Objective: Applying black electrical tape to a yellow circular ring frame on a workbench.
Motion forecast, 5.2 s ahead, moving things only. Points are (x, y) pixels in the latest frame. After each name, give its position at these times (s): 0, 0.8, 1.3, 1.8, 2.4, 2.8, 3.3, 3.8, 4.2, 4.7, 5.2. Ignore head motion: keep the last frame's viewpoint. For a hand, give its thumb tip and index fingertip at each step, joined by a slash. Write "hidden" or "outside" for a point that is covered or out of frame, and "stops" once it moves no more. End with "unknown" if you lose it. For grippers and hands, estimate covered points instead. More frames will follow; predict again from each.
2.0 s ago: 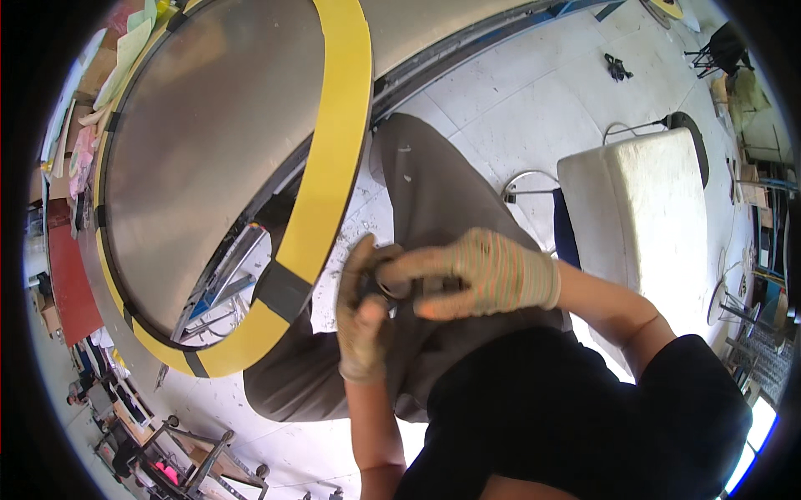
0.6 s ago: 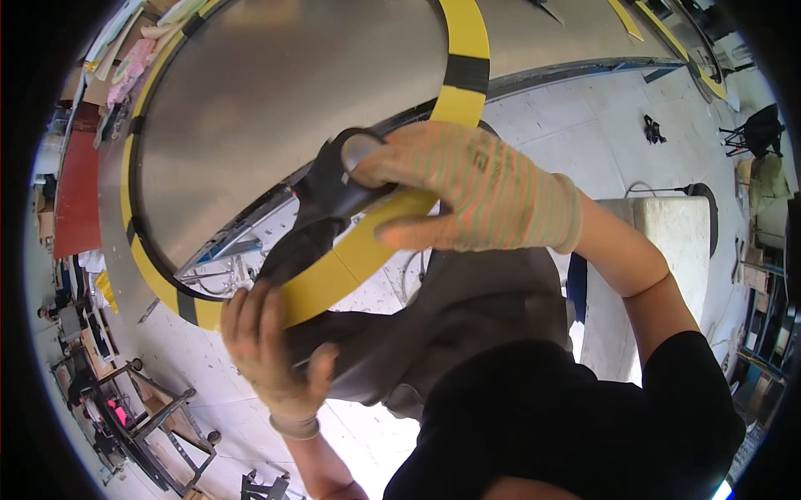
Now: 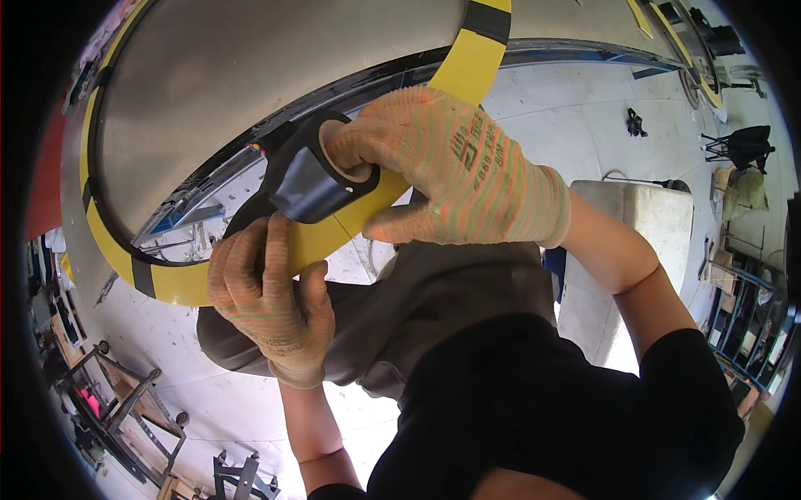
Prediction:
yellow ring frame with black tape: (323, 239) (336, 209) (336, 209) (336, 209) (363, 192) (358, 197) (368, 207) (356, 223) (364, 216) (243, 253) (347, 208)
roll of black electrical tape: (328, 162) (330, 176) (426, 301) (415, 318) (376, 268) (371, 264) (379, 249) (313, 172) (314, 159) (280, 220) (311, 139)
left hand: (326, 256)/(281, 215) (346, 313)/(197, 215) (429, 354)/(416, 362) (414, 336)/(362, 334) (336, 210)/(297, 204) (343, 213)/(302, 200) (312, 403)/(262, 325) (255, 255)/(276, 204) (263, 252)/(283, 197) (299, 219)/(285, 183) (281, 236)/(296, 192)
right hand: (382, 226)/(345, 157) (375, 242)/(347, 172) (444, 348)/(439, 297) (419, 352)/(412, 313) (388, 325)/(385, 276) (385, 321)/(382, 276) (356, 286)/(365, 258) (335, 208)/(310, 175) (501, 226)/(431, 211) (347, 247)/(350, 240) (363, 156)/(325, 138)

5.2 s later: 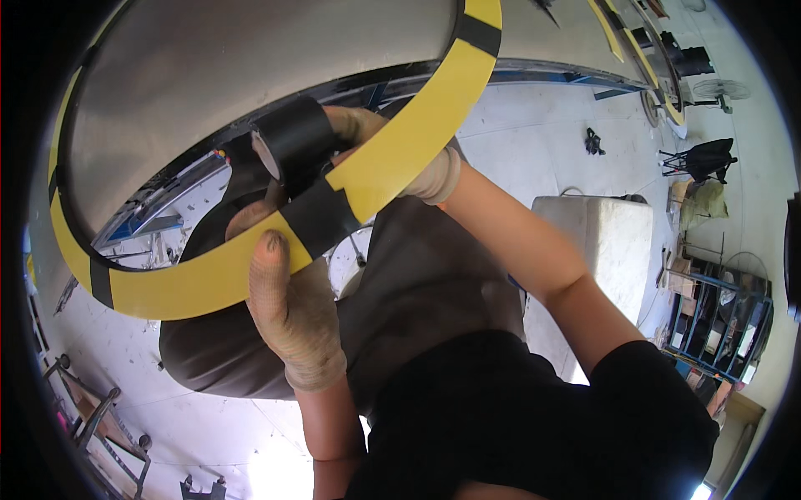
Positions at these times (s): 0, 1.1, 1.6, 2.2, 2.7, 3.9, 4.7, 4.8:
yellow ring frame with black tape: (320, 217) (324, 238) (240, 277) (323, 236) (276, 224) (301, 221) (272, 218) (300, 209)
roll of black electrical tape: (293, 140) (305, 160) (330, 167) (306, 165) (380, 306) (365, 201) (383, 250) (396, 267)
left hand: (257, 241)/(273, 196) (270, 265)/(269, 210) (299, 251)/(283, 190) (273, 269)/(266, 218) (243, 268)/(238, 204) (272, 254)/(260, 192) (275, 242)/(260, 184) (275, 252)/(270, 192)
right hand: (343, 162)/(304, 142) (366, 184)/(336, 160) (394, 232)/(358, 182) (456, 210)/(399, 213) (412, 343)/(385, 323) (358, 236)/(351, 210) (429, 282)/(390, 268) (410, 292)/(404, 294)

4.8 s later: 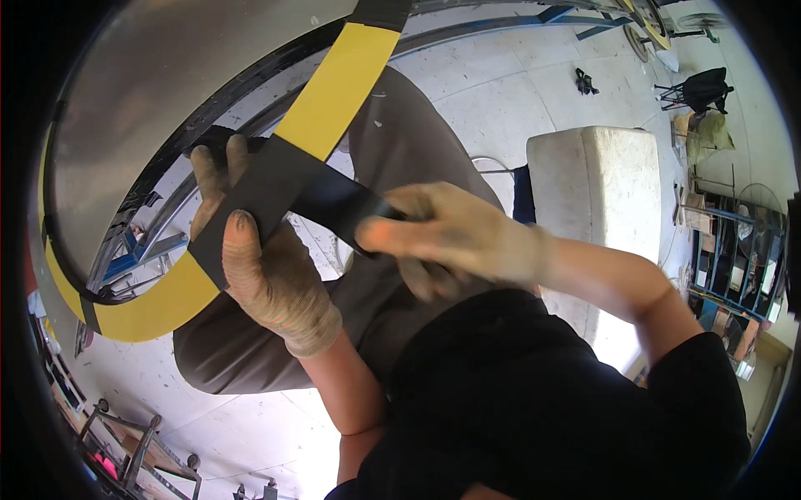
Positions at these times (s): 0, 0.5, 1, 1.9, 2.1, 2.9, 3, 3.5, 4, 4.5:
yellow ring frame with black tape: (265, 187) (282, 178) (253, 195) (205, 262) (259, 216) (214, 285) (269, 212) (282, 210) (263, 212) (276, 228)
roll of black electrical tape: (365, 222) (243, 123) (355, 246) (229, 111) (339, 232) (237, 139) (360, 233) (252, 140) (357, 246) (244, 165)
left hand: (231, 229)/(224, 175) (253, 200)/(255, 143) (228, 224)/(218, 169) (210, 236)/(205, 181) (218, 271)/(204, 219) (229, 250)/(225, 190) (236, 254)/(226, 188) (235, 248)/(227, 197) (237, 259)/(221, 208) (239, 272)/(233, 220)
right hand: (379, 245)/(384, 252) (411, 81)/(374, 138) (414, 284)/(398, 281) (255, 146)/(259, 155) (347, 266)/(367, 272) (278, 192)/(264, 159) (384, 291)/(381, 250) (417, 153)/(405, 180) (350, 261)/(380, 280) (442, 136)/(366, 173)

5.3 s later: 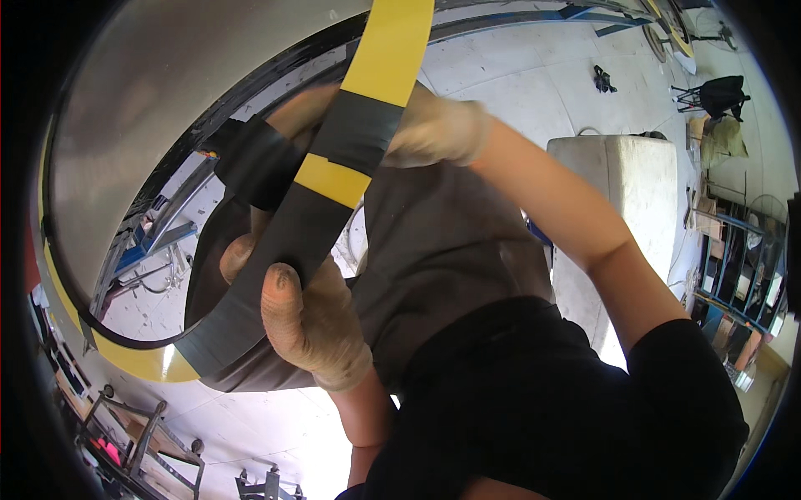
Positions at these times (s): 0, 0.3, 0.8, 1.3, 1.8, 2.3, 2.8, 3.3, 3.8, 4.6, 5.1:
yellow ring frame with black tape: (300, 231) (294, 228) (312, 218) (293, 223) (331, 172) (307, 187) (339, 162) (362, 153) (344, 240) (293, 240) (301, 235)
roll of black electrical tape: (260, 162) (258, 167) (262, 153) (265, 140) (283, 131) (273, 122) (292, 114) (309, 108) (298, 190) (372, 234) (265, 165)
left hand: (262, 276)/(255, 225) (272, 269)/(258, 218) (283, 276)/(252, 213) (293, 236)/(285, 181) (298, 251)/(265, 201) (307, 216)/(285, 163) (312, 218)/(284, 163) (349, 187)/(308, 154) (297, 300)/(286, 250) (265, 279)/(225, 223) (265, 278)/(244, 219)
right hand: (371, 137)/(329, 126) (378, 175)/(284, 64) (354, 206)/(339, 185) (414, 56)/(332, 71) (350, 166)/(338, 157) (400, 45)/(339, 95) (343, 176)/(321, 158) outside/(349, 38) (414, 116)/(388, 174) (362, 254)/(378, 245) (435, 96)/(364, 109)

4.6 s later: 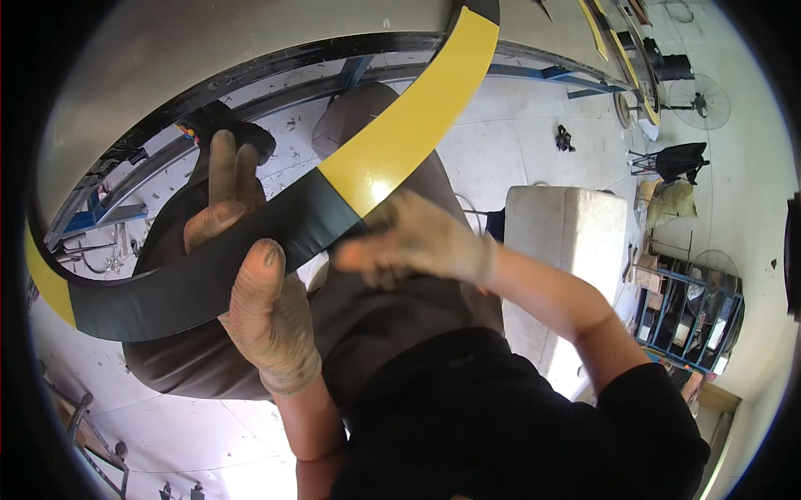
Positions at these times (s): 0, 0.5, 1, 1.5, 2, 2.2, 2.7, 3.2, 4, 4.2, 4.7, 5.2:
yellow ring frame with black tape: (300, 219) (306, 217) (317, 208) (317, 195) (334, 186) (334, 187) (308, 183) (320, 211) (337, 196) (344, 199) (280, 228) (324, 207)
roll of black electrical tape: (354, 240) (290, 136) (368, 210) (296, 123) (373, 211) (311, 106) (328, 108) (301, 113) (415, 241) (294, 119) (319, 115) (296, 138)
left hand: (265, 250)/(225, 185) (264, 251)/(242, 189) (259, 244)/(228, 184) (291, 232)/(273, 174) (299, 211)/(260, 152) (292, 219)/(270, 160) (264, 212)/(254, 148) (238, 285)/(256, 201) (301, 240)/(267, 170) (290, 248)/(284, 179) (302, 210)/(299, 158) (287, 249)/(249, 186)
right hand: (346, 256)/(354, 254) (485, 115)/(398, 113) (368, 228)/(356, 222) (494, 98)/(416, 125) (394, 230)/(378, 217) (364, 149)/(345, 116) outside/(274, 95) (344, 150)/(326, 124) (436, 263)/(411, 273) (350, 156)/(330, 142) (372, 95)/(342, 160) (337, 181)/(322, 142)

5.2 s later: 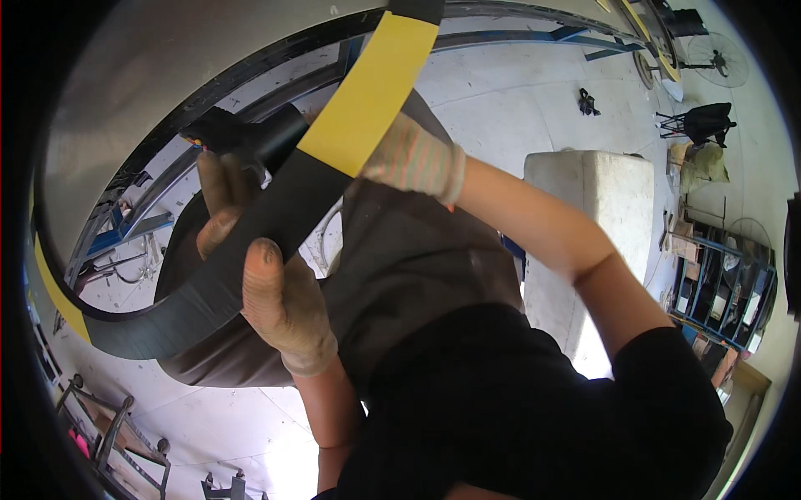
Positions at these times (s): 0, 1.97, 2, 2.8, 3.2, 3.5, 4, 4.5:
yellow ring frame with black tape: (290, 203) (261, 221) (257, 226) (203, 277) (264, 214) stops
roll of black electrical tape: (275, 137) (327, 178) (327, 179) (297, 235) (234, 138) stops
left hand: (257, 247)/(221, 195) (208, 288)/(191, 231) (206, 290)/(191, 233) (222, 244)/(207, 195) (222, 260)/(219, 207) (223, 262)/(210, 213) (225, 259)/(213, 204) (221, 258)/(212, 204)
right hand: (321, 171)/(303, 135) (302, 234)/(293, 199) (289, 226)/(268, 180) (235, 294)/(257, 262) (309, 153)/(274, 133) (408, 205)/(378, 193) (393, 152)/(346, 108) (354, 91)/(317, 105)

